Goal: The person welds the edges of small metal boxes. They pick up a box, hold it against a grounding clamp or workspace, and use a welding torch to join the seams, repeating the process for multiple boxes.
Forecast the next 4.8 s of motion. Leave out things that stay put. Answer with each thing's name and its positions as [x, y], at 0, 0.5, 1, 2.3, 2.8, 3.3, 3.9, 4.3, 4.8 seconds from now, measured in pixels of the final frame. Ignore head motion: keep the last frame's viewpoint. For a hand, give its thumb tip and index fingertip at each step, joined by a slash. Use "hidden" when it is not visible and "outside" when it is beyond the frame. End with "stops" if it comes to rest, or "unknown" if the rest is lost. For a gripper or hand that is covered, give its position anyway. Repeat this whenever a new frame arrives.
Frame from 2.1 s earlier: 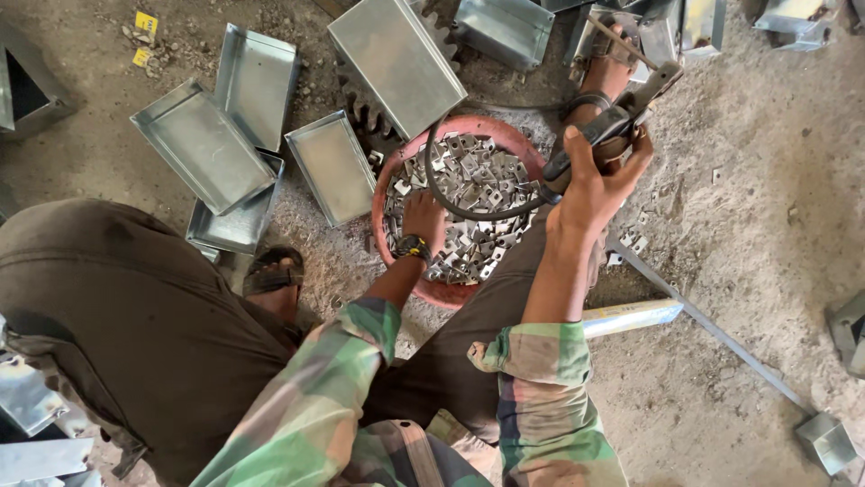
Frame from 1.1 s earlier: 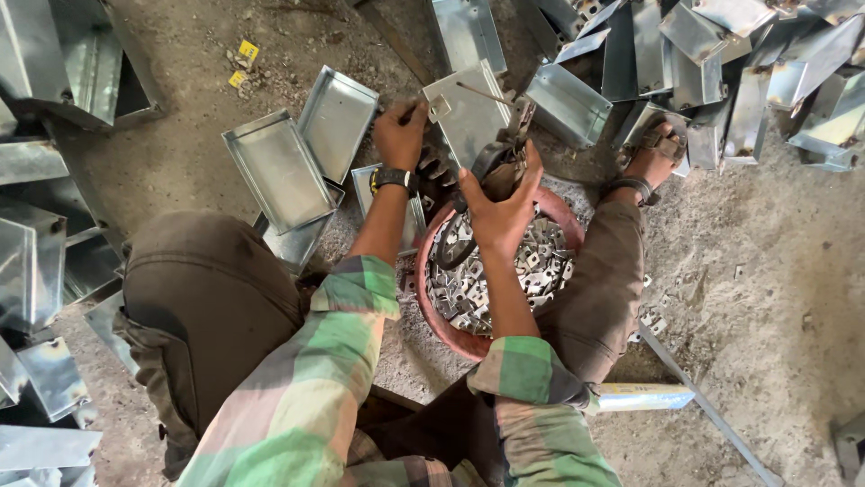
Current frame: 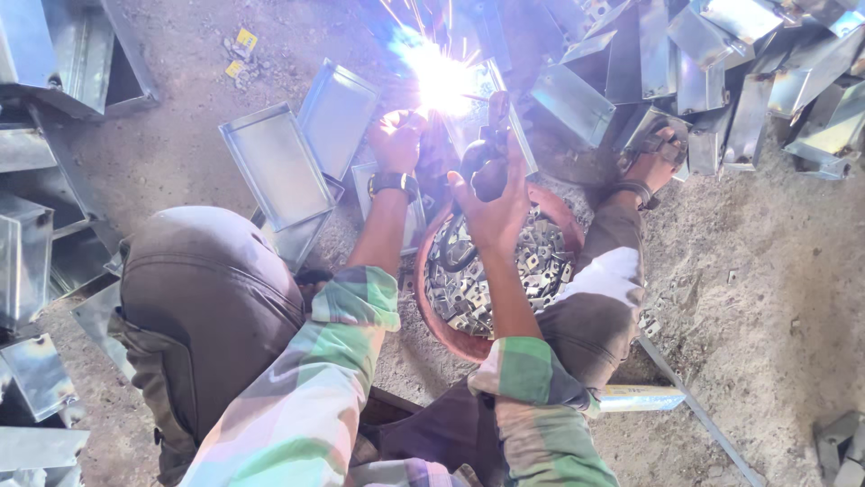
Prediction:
welding electrode holder: [491, 156] [488, 152] [485, 161] [482, 166] [483, 164] [722, 248] [742, 268] [718, 244] [699, 233]
shallow metal box: [484, 122] [484, 122] [484, 122] [484, 122] [484, 122] [477, 118] [480, 139] [474, 121] [474, 121]
small metal tab: hidden hidden hidden hidden hidden [440, 110] [536, 156] stops
left hand: [421, 113]/[418, 113] [415, 109]/[414, 111] [415, 111]/[413, 114] [373, 62]/[368, 57] [378, 60]/[371, 56] [520, 200]/[547, 176] [508, 99]/[451, 81] [464, 240]/[459, 235] [471, 262]/[463, 252]
right hand: [452, 178]/[513, 132] [451, 178]/[505, 134] [447, 183]/[507, 137] [444, 192]/[505, 147] [449, 190]/[509, 152] [727, 225]/[766, 246] [766, 258]/[792, 276] [726, 232]/[759, 247] [696, 220]/[735, 230]

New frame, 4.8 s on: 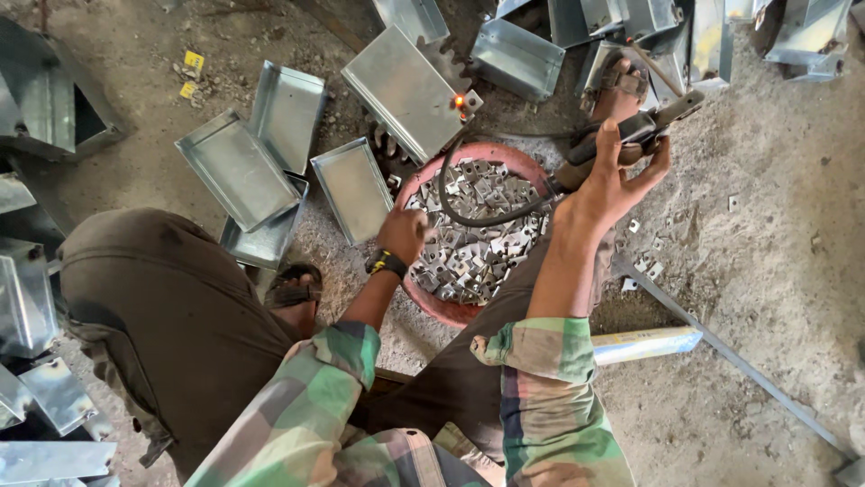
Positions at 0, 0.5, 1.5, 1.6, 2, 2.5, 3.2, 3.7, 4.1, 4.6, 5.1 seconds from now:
welding electrode holder: [622, 141] [568, 124] [391, 114] [387, 115] [382, 114] [379, 114] [381, 113] [375, 125] [376, 123] [377, 123] [377, 134]
small metal tab: [427, 223] [366, 119] [349, 89] [347, 87] hidden hidden [347, 75] hidden hidden hidden hidden
left hand: [432, 229]/[424, 221] [364, 127]/[359, 129] [343, 98]/[344, 109] [342, 97]/[344, 108] [346, 108]/[350, 111] [353, 106]/[351, 123] [340, 98]/[344, 103] [290, 85]/[274, 86] [270, 78]/[256, 71] [275, 80]/[262, 74] [283, 99]/[275, 99]
right hand: [610, 128]/[661, 130] [545, 119]/[601, 109] [360, 142]/[410, 89] [357, 143]/[403, 89] [354, 147]/[394, 88] [356, 150]/[392, 86] [351, 145]/[396, 89] [351, 157]/[385, 98] [353, 156]/[390, 97] [349, 154]/[394, 98] [359, 151]/[392, 98]

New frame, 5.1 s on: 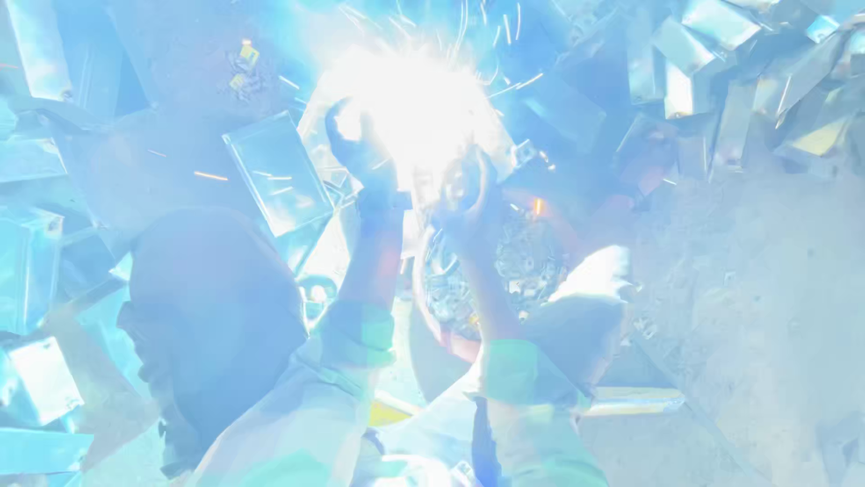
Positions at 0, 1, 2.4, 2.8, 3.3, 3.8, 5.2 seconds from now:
welding electrode holder: [464, 176] [687, 246] [682, 254] [683, 247] [684, 250] [698, 265] [655, 230]
shallow metal box: [479, 133] [500, 158] hidden hidden hidden hidden hidden
shallow metal box: [370, 205] [370, 205] [408, 243] [411, 237] [461, 184] [506, 168] [496, 145]
left hand: [366, 116]/[357, 114] [457, 159]/[455, 169] [424, 239]/[418, 243] [438, 237]/[412, 242] [424, 180]/[423, 189] [464, 192]/[479, 187] [427, 192]/[432, 193]
right hand: [441, 188]/[487, 146] [688, 234]/[729, 242] [686, 240]/[725, 249] [685, 235]/[723, 243] [688, 240]/[722, 250] [714, 255]/[746, 268] [626, 211]/[692, 210]

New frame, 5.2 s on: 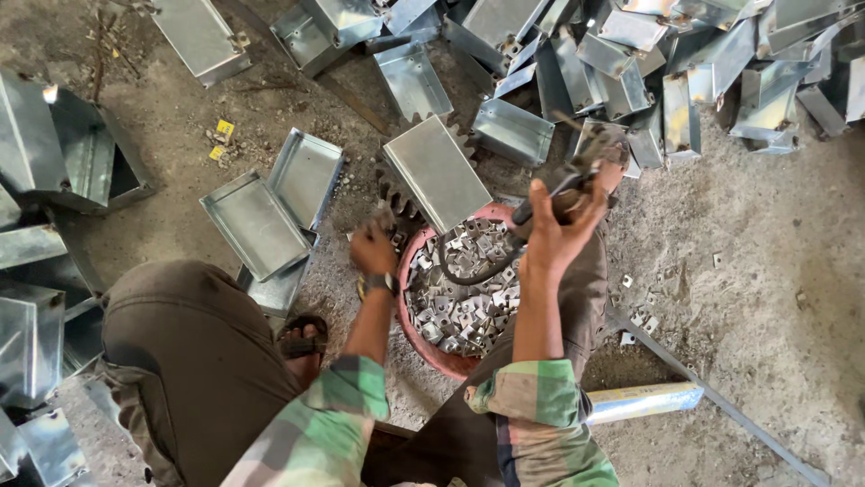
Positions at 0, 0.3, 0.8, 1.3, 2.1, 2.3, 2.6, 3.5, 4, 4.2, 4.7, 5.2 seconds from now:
welding electrode holder: [565, 196] [479, 180] [438, 179] [442, 176] [423, 183] [421, 184] [416, 185] [414, 188] [426, 180] [418, 188] [414, 195] [414, 195]
small metal tab: [383, 216] [385, 150] [382, 149] [393, 148] [385, 154] [384, 155] hidden hidden [389, 146] [390, 145] hidden hidden
left hand: [377, 216]/[383, 216] [376, 156]/[377, 169] [380, 160]/[376, 163] [377, 157]/[371, 159] [380, 162]/[376, 170] [378, 164]/[374, 170] [376, 168]/[373, 169] [380, 169]/[374, 177] [379, 165]/[374, 169] [377, 163]/[373, 167] [316, 134]/[307, 129] [312, 135]/[307, 132]
right hand: [532, 184]/[594, 172] [447, 190]/[502, 164] [407, 195]/[454, 156] [410, 192]/[459, 157] [394, 203]/[437, 159] [391, 204]/[434, 160] [391, 206]/[430, 162] [389, 208]/[429, 162] [394, 199]/[445, 160] [392, 208]/[435, 167] [391, 213]/[428, 172] [388, 214]/[429, 172]

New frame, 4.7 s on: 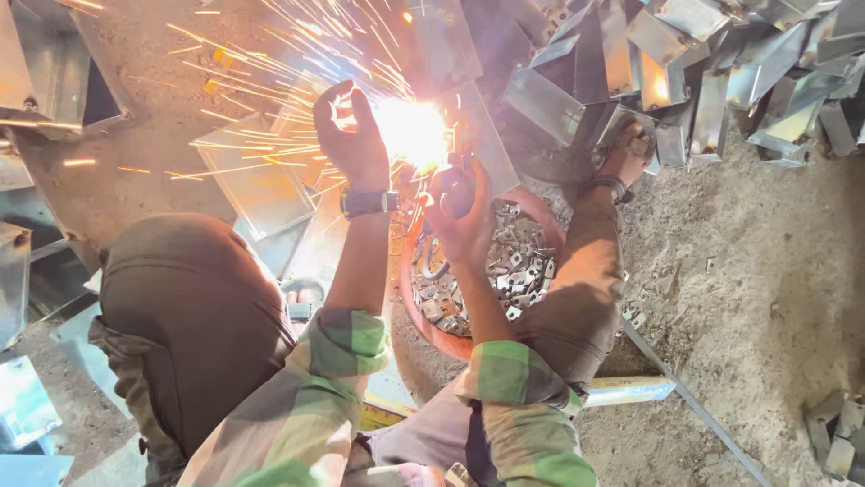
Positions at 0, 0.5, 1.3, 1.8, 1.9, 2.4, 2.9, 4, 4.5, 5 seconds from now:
welding electrode holder: [454, 183] [453, 182] [619, 213] [695, 275] [700, 275] [680, 258] [658, 237] [508, 177] [466, 175] [460, 167]
shallow metal box: [468, 135] [468, 135] [474, 134] [494, 160] [490, 162] [466, 138] stops
small metal tab: hidden hidden [432, 133] [495, 200] [522, 184] [522, 173] stops
left hand: [356, 94]/[346, 85] [353, 94]/[346, 89] [525, 169]/[527, 145] [528, 158]/[499, 110] [519, 132]/[468, 100] [449, 267]/[443, 262] [450, 279]/[451, 273] [423, 133]/[414, 143] [415, 134]/[407, 142] [406, 147]/[404, 139]
right hand: [426, 199]/[473, 160] [423, 199]/[474, 160] [606, 187]/[657, 193] [740, 263]/[731, 274] [746, 265]/[737, 276] [719, 247]/[722, 257] [674, 227]/[694, 235] [469, 180]/[531, 160] [428, 182]/[487, 154] [445, 182]/[477, 160]

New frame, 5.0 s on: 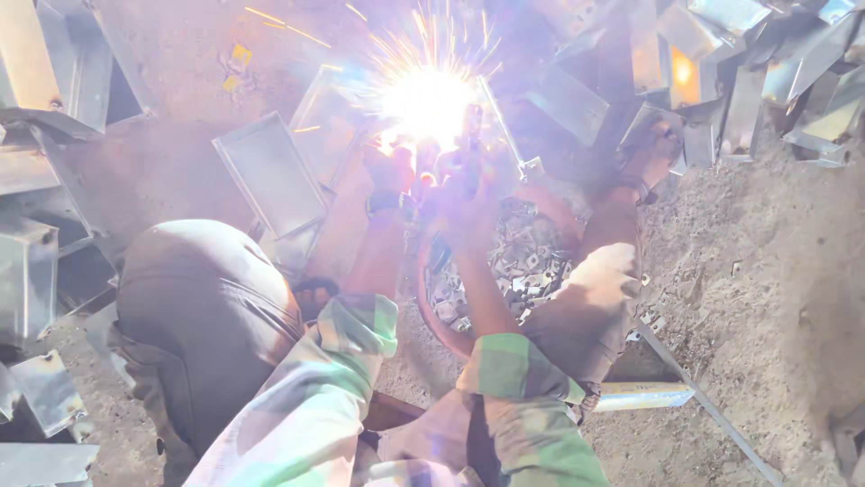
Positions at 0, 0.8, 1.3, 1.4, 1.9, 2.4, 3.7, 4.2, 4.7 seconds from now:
welding electrode holder: [464, 165] [461, 168] [461, 176] [459, 176] [455, 177] [453, 179] [651, 243] stops
small metal tab: hidden hidden [429, 111] [430, 110] hidden hidden [502, 81] hidden hidden
left hand: [411, 145]/[410, 138] [411, 139]/[405, 138] [415, 128]/[406, 133] [404, 123]/[387, 122] [354, 100]/[336, 92] [356, 103]/[341, 94] [443, 134]/[448, 151] [394, 101]/[344, 86] [344, 172]/[334, 168]
right hand: [448, 181]/[481, 158] [432, 182]/[474, 146] [426, 188]/[483, 157] [423, 189]/[481, 158] [421, 192]/[475, 157] [420, 193]/[472, 157] [688, 235]/[693, 240] [673, 235]/[684, 241] [680, 239]/[690, 246]

